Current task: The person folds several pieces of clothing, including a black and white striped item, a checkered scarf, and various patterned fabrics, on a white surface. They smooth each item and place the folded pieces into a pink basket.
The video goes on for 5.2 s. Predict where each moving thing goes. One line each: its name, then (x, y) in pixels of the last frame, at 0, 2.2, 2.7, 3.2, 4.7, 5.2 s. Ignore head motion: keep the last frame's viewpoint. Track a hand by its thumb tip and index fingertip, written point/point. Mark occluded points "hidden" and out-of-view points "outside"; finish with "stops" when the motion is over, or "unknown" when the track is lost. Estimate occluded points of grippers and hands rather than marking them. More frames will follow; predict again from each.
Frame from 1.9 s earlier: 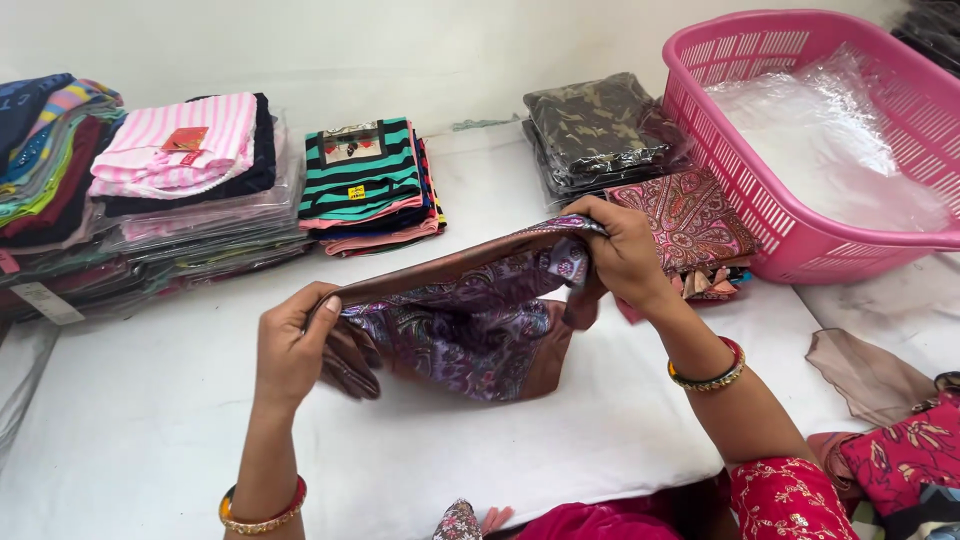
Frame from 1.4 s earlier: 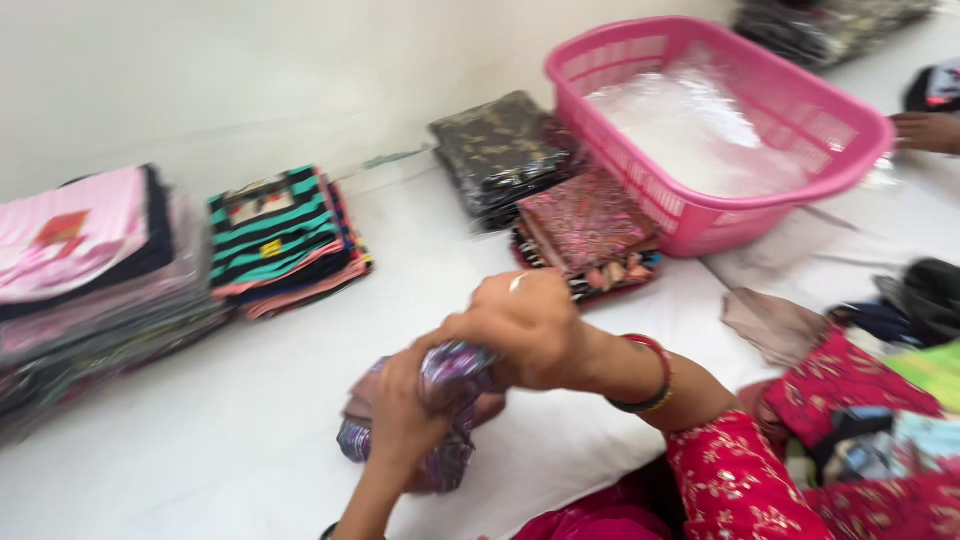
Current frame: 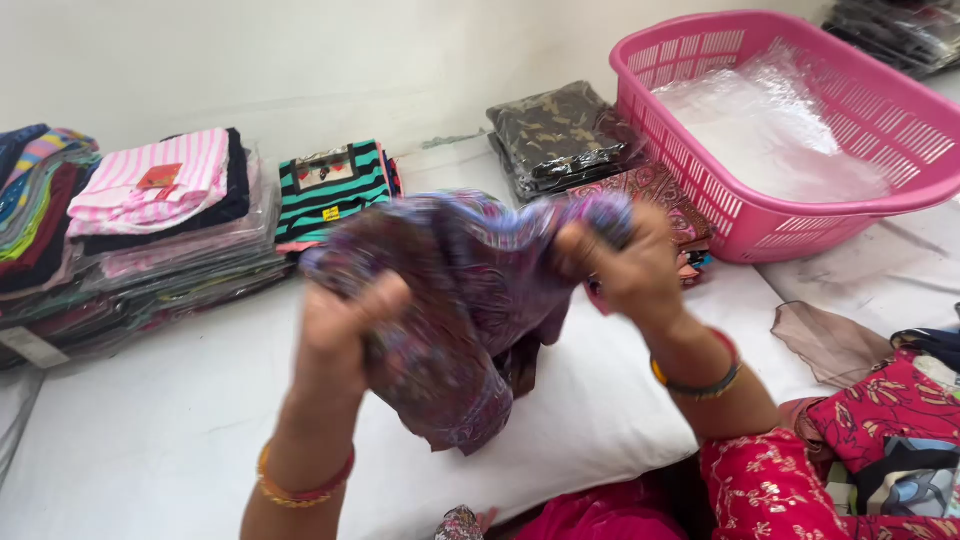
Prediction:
purple paisley scarf with brown border: (458, 300) (383, 121) (418, 244) (388, 117) (460, 361) (429, 265)
left hand: (399, 297)/(408, 237) (40, 40)/(26, 19) (151, 42)/(136, 21) (129, 108)/(105, 113) (380, 384)/(362, 341) (312, 221)/(313, 189)
right hand: (563, 236)/(562, 245) outside unknown

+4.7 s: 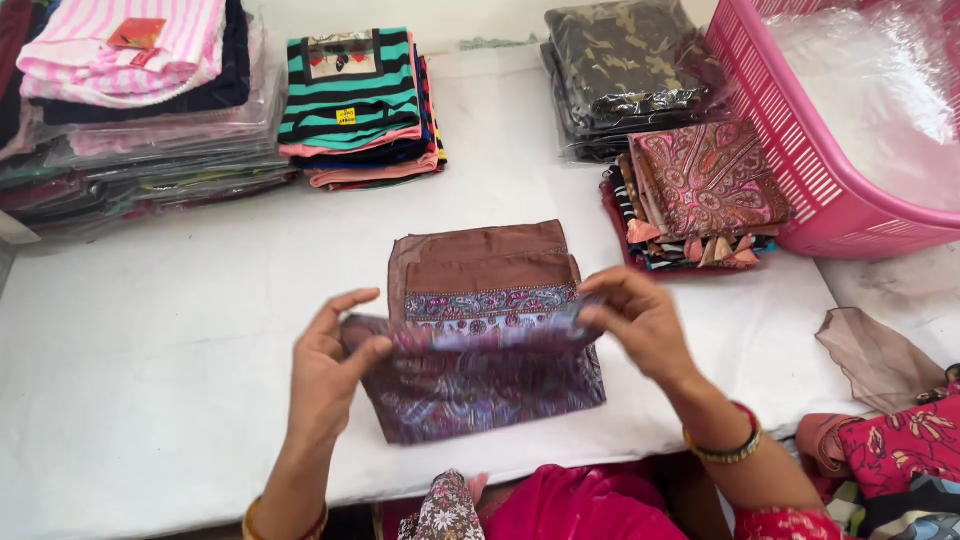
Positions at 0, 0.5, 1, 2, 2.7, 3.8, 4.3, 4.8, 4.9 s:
purple paisley scarf with brown border: (483, 333) (468, 226) (447, 26) (486, 338) (478, 322) (483, 328) (484, 326) (476, 266) (466, 262)
left hand: (395, 348)/(378, 296) (334, 153)/(339, 113) outside (399, 361)/(396, 352) (447, 455)/(464, 389) (441, 488)/(483, 430) (427, 428)/(437, 411) (439, 238)/(437, 217) (475, 261)/(473, 230)
right hand: (577, 329)/(577, 290) (570, 112)/(566, 81) outside (583, 341)/(572, 321) (577, 423)/(546, 379) (602, 437)/(557, 409) (594, 404)/(584, 391) (509, 241)/(508, 213) (484, 281)/(483, 233)

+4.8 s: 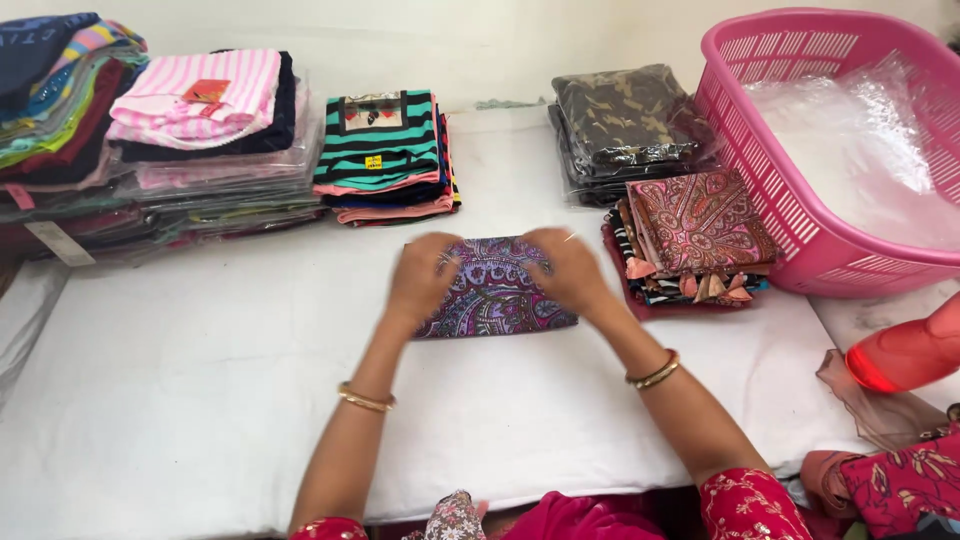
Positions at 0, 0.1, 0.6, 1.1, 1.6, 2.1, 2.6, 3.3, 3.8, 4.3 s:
purple paisley scarf with brown border: (492, 288) (482, 285) (487, 284) (488, 286) (490, 290) (492, 288) (496, 285) (498, 284) (539, 283) (547, 283)
red plastic water bottle: (909, 353) (909, 353) (909, 353) (757, 317) (879, 320) (884, 324) (884, 318) (875, 319) stops
left hand: (458, 260)/(457, 240) (491, 284)/(491, 255) (499, 302)/(499, 266) (497, 304)/(496, 271) (498, 308)/(498, 274) (499, 306)/(499, 273) (456, 272)/(443, 247) (452, 275)/(438, 255) (536, 270)/(525, 252) (531, 281)/(507, 230)
right hand: (524, 266)/(524, 239) (498, 303)/(499, 258) (888, 370)/(939, 337) (756, 331)/(758, 291) (804, 311)/(854, 306) (809, 315)/(868, 309) (808, 314)/(883, 310) (689, 361)/(730, 344) (685, 364)/(706, 337) (685, 360)/(696, 337)

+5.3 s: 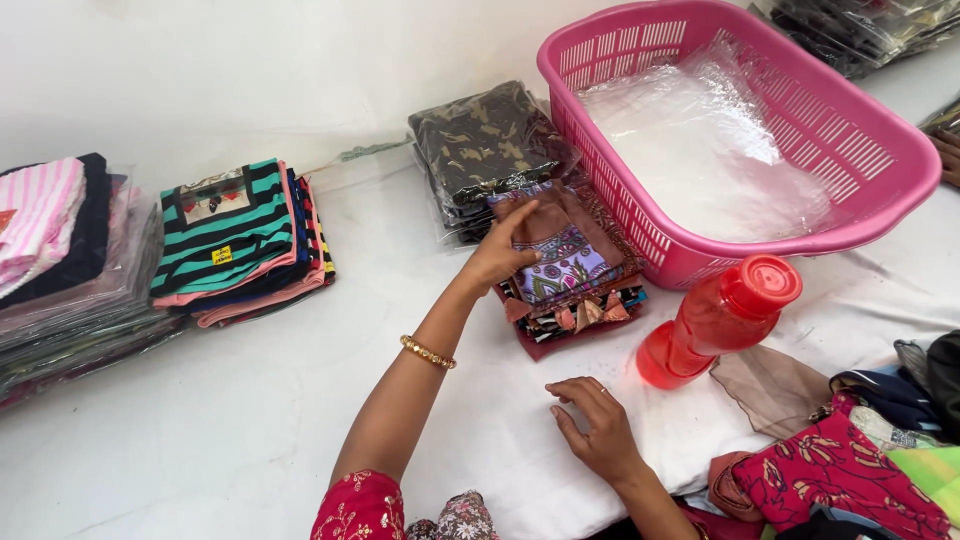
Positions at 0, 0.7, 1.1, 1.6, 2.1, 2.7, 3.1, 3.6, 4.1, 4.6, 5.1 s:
green and yellow checked cloth: (930, 477) (930, 477) (930, 477) (930, 477) (930, 477) hidden hidden (374, 499) (372, 443) (269, 503) outside
left hand: (539, 258)/(532, 201) (622, 250)/(625, 200) (615, 267)/(617, 227) (598, 280)/(605, 226) (398, 424)/(406, 347) outside/(213, 433) (244, 533)/(229, 410) (290, 489)/(311, 399) (352, 483)/(353, 414) (302, 508)/(314, 486) outside/(36, 506)
right hand: (554, 410)/(551, 389) (555, 406)/(550, 387) (551, 406)/(548, 392) (556, 405)/(552, 395) (622, 430)/(614, 426) (885, 425)/outside unknown

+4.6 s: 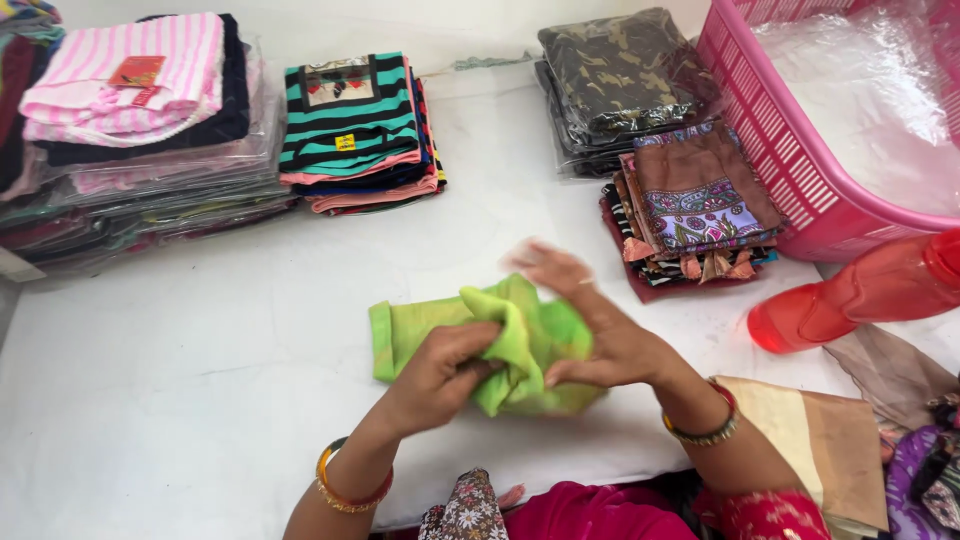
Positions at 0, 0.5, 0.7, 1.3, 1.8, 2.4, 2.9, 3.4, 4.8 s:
green and yellow checked cloth: (492, 345) (476, 356) (449, 359) (354, 226) (408, 330) (422, 355) (438, 360) (417, 358) (388, 316)
left hand: (494, 364)/(507, 346) (289, 331)/(306, 298) (188, 336)/(217, 310) (55, 212)/(50, 210) (258, 482)/(251, 470) (332, 420)/(313, 384) (328, 427)/(317, 387) (306, 501)/(307, 462) (332, 482)/(333, 409)
right hand: (541, 376)/(528, 286) (574, 277)/(573, 243) (590, 254)/(578, 223) (632, 45)/(609, 41) (634, 309)/(618, 305) (562, 328)/(542, 296) (555, 329)/(536, 300) (492, 390)/(446, 361) (558, 335)/(519, 305)

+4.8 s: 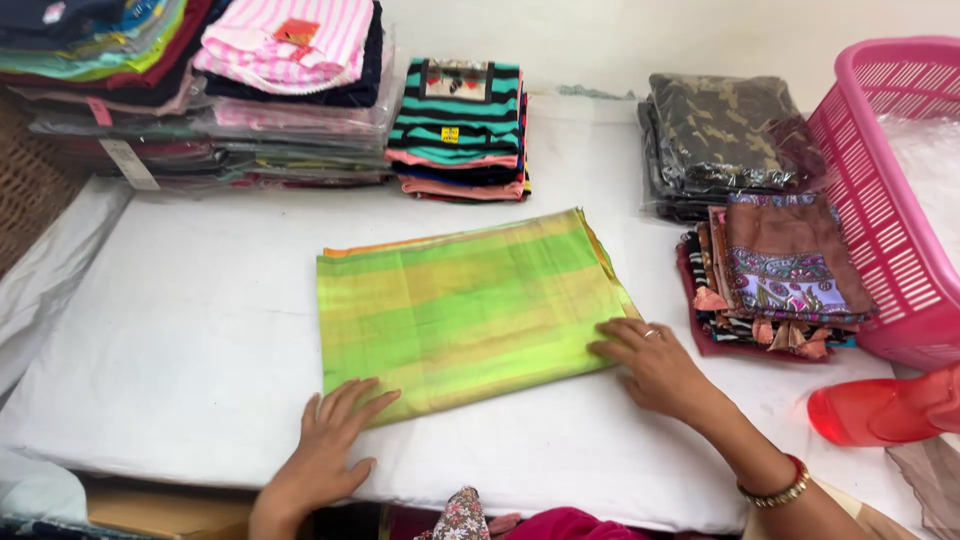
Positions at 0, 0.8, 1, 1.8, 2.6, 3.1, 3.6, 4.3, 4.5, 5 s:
green and yellow checked cloth: (473, 315) (494, 362) (483, 346) (477, 341) (479, 336) (409, 346) (404, 346) (407, 362) (416, 358) (598, 296)
left hand: (374, 458)/(394, 388) (324, 415)/(335, 387) (330, 344)/(334, 312) (410, 385)/(403, 338) (460, 364)/(474, 339) (348, 357)/(349, 330) (343, 389)/(297, 345) (361, 379)/(318, 337) (366, 385)/(319, 341) (536, 286)/(523, 206)
right hand: (621, 383)/(591, 342) (669, 347)/(657, 336) (627, 291)/(616, 277) (582, 327)/(583, 288) (593, 315)/(608, 257) (412, 423)/(376, 367) (455, 395)/(434, 340) (468, 356)/(473, 295) (484, 363)/(475, 307) (651, 372)/(648, 322)

